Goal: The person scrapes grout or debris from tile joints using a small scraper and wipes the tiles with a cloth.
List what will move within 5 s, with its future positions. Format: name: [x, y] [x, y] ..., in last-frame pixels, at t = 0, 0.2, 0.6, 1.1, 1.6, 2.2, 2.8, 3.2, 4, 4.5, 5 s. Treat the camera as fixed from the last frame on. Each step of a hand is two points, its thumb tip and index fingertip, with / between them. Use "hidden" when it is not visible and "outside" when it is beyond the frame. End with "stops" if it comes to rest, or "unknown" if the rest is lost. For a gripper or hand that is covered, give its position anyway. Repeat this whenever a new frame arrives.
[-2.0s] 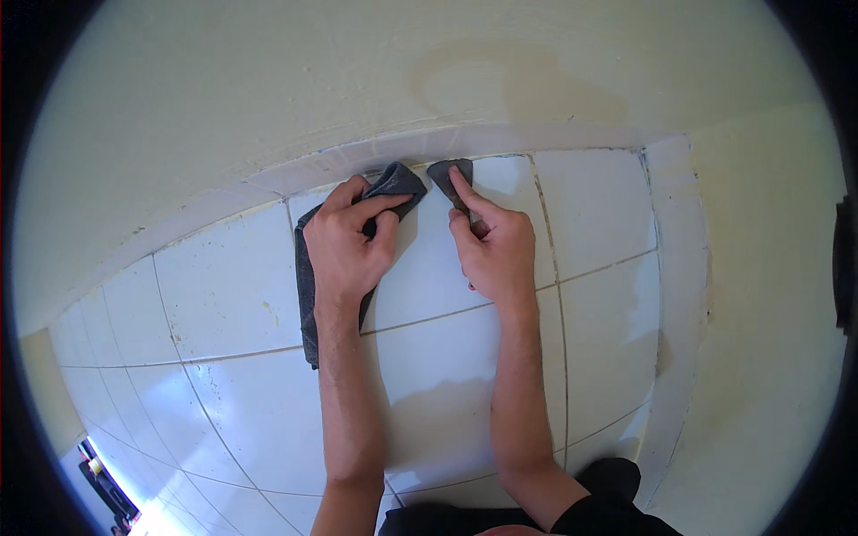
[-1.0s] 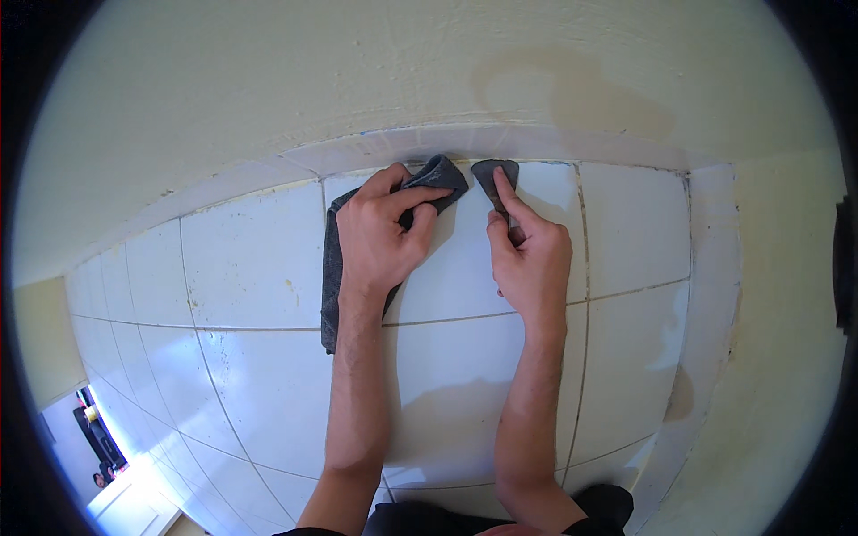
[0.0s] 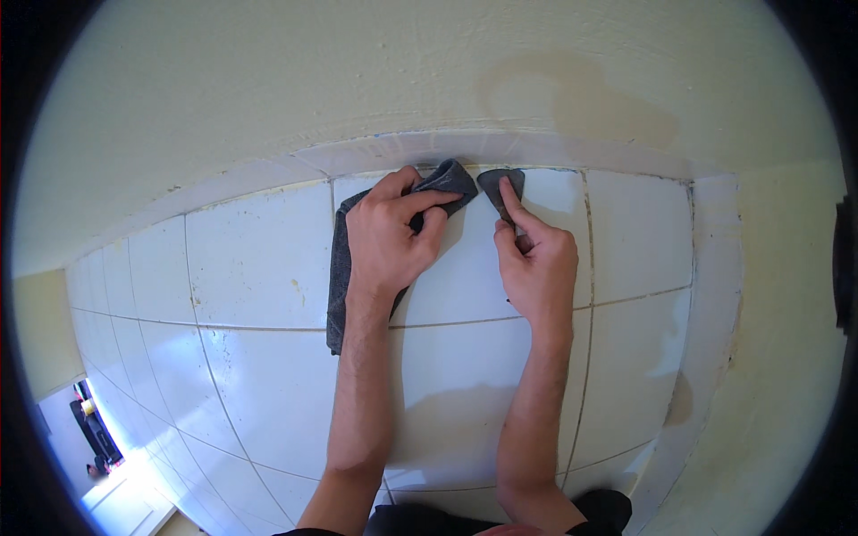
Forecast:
left hand: [429, 209]/[448, 190] [427, 210]/[446, 190] [431, 209]/[449, 192] [429, 210]/[450, 188] [433, 211]/[451, 194] [433, 210]/[451, 193] [429, 211]/[450, 190] [431, 214]/[451, 189] [447, 192]/[453, 187] [451, 188]/[439, 206] [451, 189]/[437, 207]

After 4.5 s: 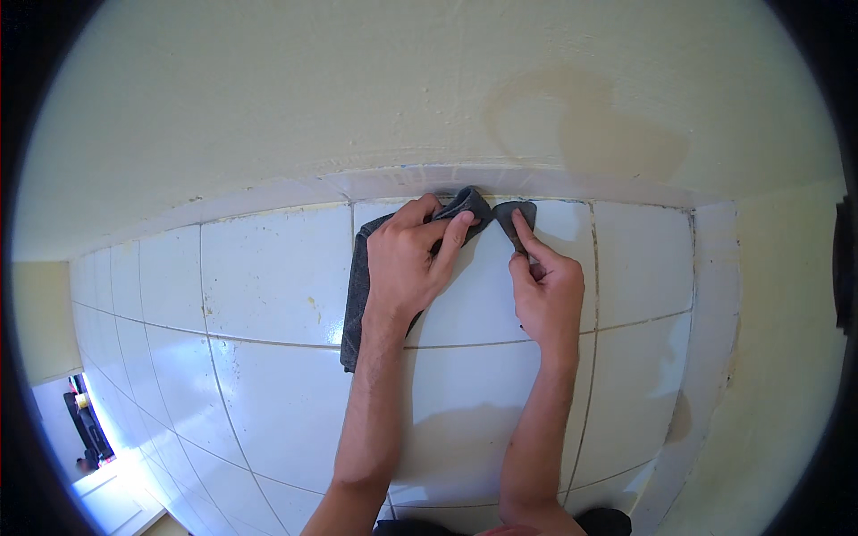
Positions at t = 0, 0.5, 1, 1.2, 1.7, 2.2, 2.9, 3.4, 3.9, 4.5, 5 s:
left hand: [467, 216]/[454, 233] [467, 217]/[452, 234] [467, 217]/[452, 234] [467, 218]/[451, 236] [469, 216]/[454, 233] [467, 217]/[452, 234] [459, 216]/[463, 215] [459, 216]/[457, 222] [458, 214]/[462, 213] [466, 217]/[459, 226] [469, 216]/[455, 231]

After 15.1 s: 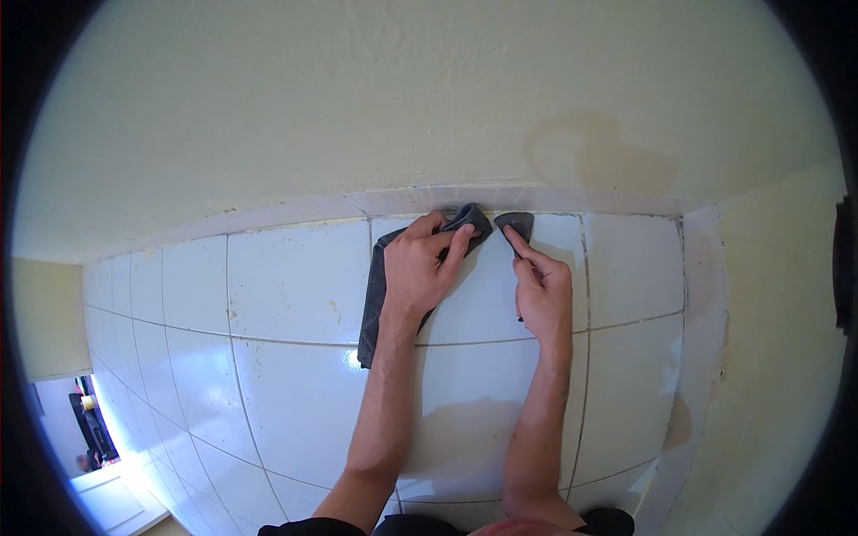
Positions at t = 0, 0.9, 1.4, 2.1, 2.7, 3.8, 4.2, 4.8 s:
left hand: [468, 229]/[457, 246] [464, 229]/[466, 231] [462, 229]/[464, 232] [467, 228]/[466, 234] [467, 230]/[461, 239] [462, 228]/[465, 232] stops
right hand: [515, 262]/[507, 234] [515, 260]/[505, 234] [517, 255]/[503, 232] [513, 260]/[491, 248] [509, 259]/[487, 260] [518, 252]/[492, 256] stops

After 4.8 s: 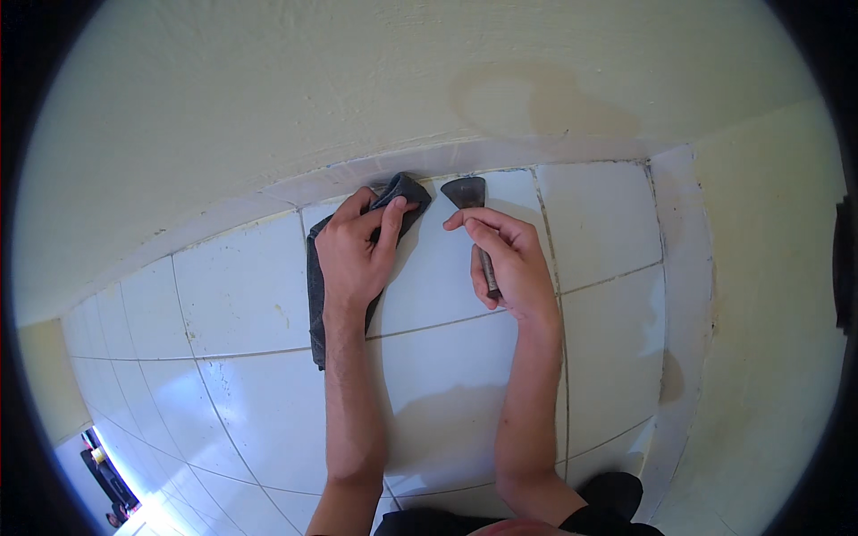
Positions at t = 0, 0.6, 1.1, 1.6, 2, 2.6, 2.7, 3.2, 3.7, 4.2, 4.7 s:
right hand: [467, 216]/[445, 227] [469, 217]/[447, 229] [465, 215]/[445, 226] [463, 213]/[444, 224] [478, 215]/[457, 226] [480, 214]/[461, 223] [483, 214]/[461, 222] [477, 212]/[458, 223] [471, 213]/[450, 225] [485, 216]/[465, 227] [481, 214]/[461, 223]

